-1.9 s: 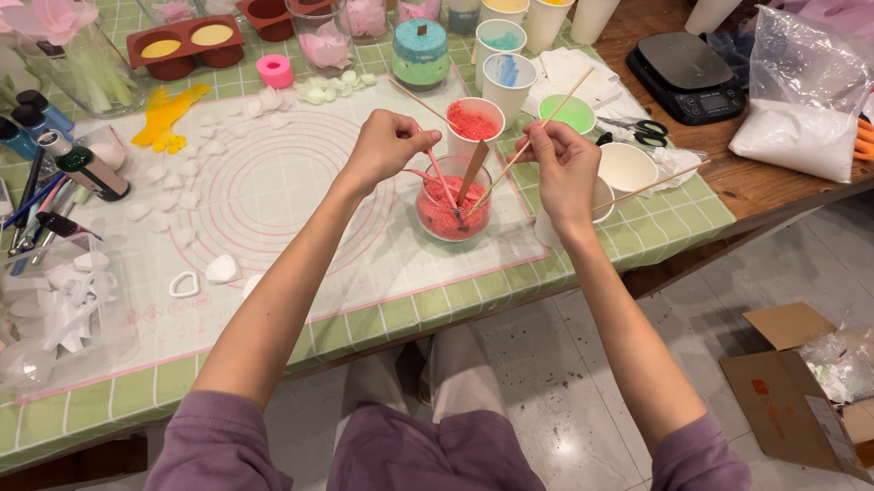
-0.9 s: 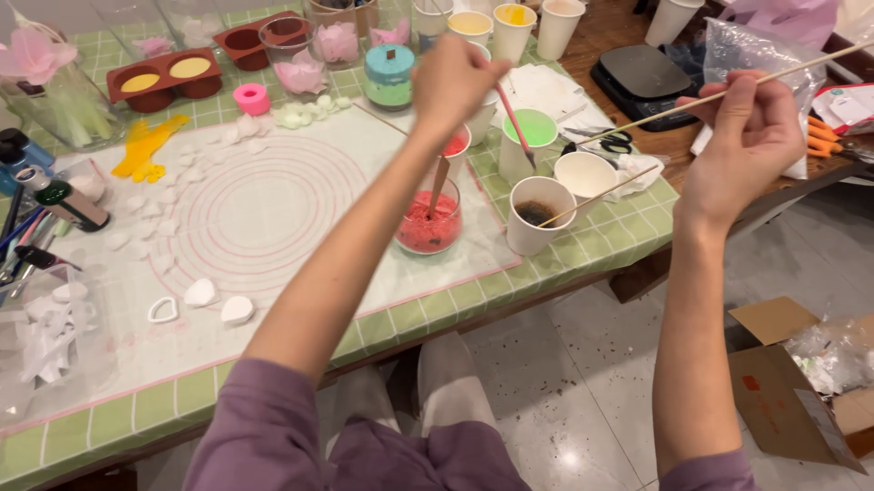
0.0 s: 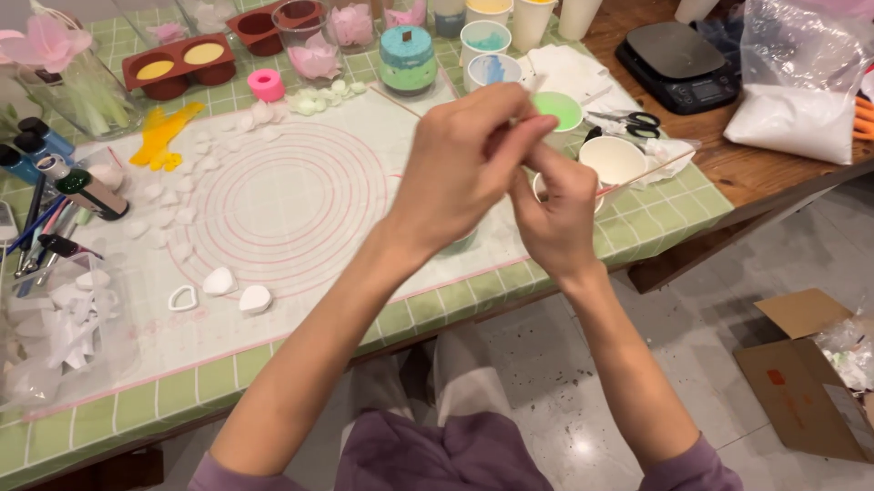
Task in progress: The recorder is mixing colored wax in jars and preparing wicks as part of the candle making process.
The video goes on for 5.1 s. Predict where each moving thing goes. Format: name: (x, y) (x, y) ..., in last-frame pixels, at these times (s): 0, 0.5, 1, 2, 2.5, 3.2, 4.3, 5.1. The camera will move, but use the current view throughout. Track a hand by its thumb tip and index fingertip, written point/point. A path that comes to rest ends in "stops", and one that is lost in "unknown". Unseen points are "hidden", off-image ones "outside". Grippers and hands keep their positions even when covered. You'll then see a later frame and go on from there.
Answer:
long wooden skewer: (506, 105) (384, 112) (409, 127) (417, 120) (422, 122) (422, 127) stops
thin pink spatula tool: (602, 191) (583, 190) stops
left hand: (546, 123)/(531, 121) (361, 51)/(376, 90) (400, 61)/(403, 102) (420, 69)/(417, 103) (426, 72)/(423, 107) stops
right hand: (505, 160)/(503, 141) (493, 212)/(503, 174) (437, 248)/(487, 166) stops

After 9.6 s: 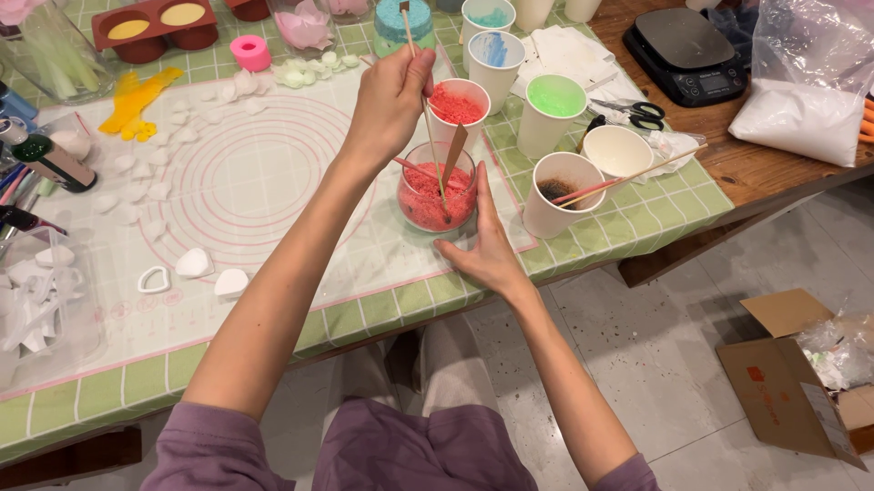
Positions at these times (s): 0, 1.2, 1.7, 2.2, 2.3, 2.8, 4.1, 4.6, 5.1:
long wooden skewer: (425, 109) (421, 115) (412, 109) (403, 108) (399, 106) (404, 113) stops
left hand: (429, 51)/(423, 84) (421, 56)/(419, 96) (407, 52)/(407, 94) (394, 48)/(397, 91) (389, 43)/(393, 87) (396, 53)/(400, 95) stops

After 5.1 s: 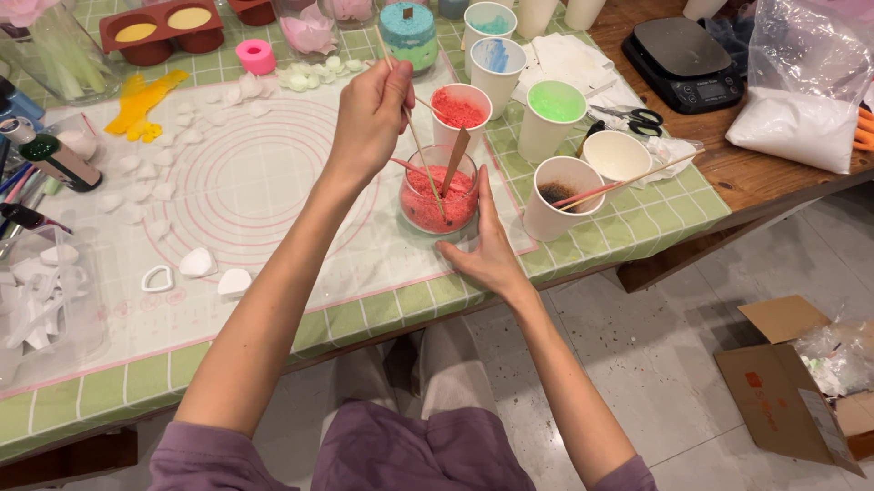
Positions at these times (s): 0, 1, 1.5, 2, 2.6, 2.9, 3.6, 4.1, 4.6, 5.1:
long wooden skewer: (411, 123) (415, 124) (413, 124) (412, 123) (407, 119) (398, 108) (407, 111) (415, 110) (413, 115) (412, 118)

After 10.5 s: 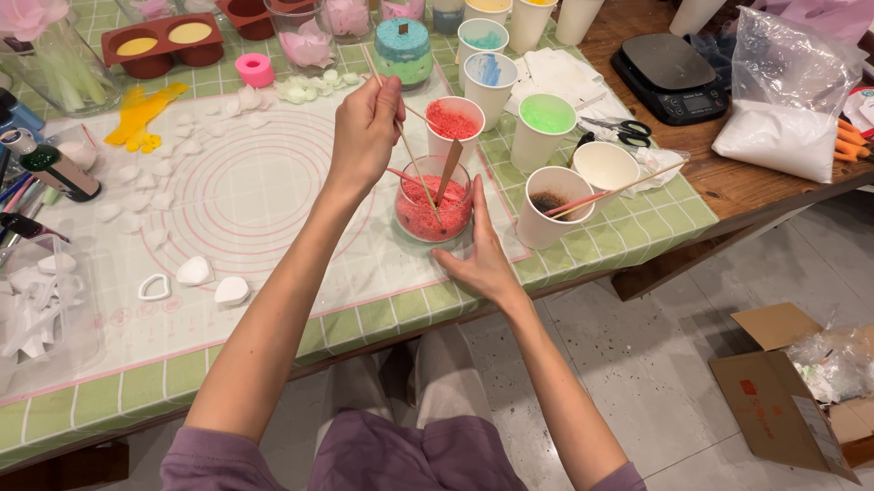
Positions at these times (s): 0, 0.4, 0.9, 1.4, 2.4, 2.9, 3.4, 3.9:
long wooden skewer: (402, 135) (402, 138) (401, 132) (405, 132) (400, 135) (400, 137) (391, 127) (367, 116)
left hand: (394, 75)/(397, 114) (392, 77)/(396, 115) (392, 74)/(396, 114) (396, 75)/(400, 115) (392, 76)/(395, 114) (391, 76)/(393, 114) (377, 67)/(384, 108) (340, 59)/(360, 98)

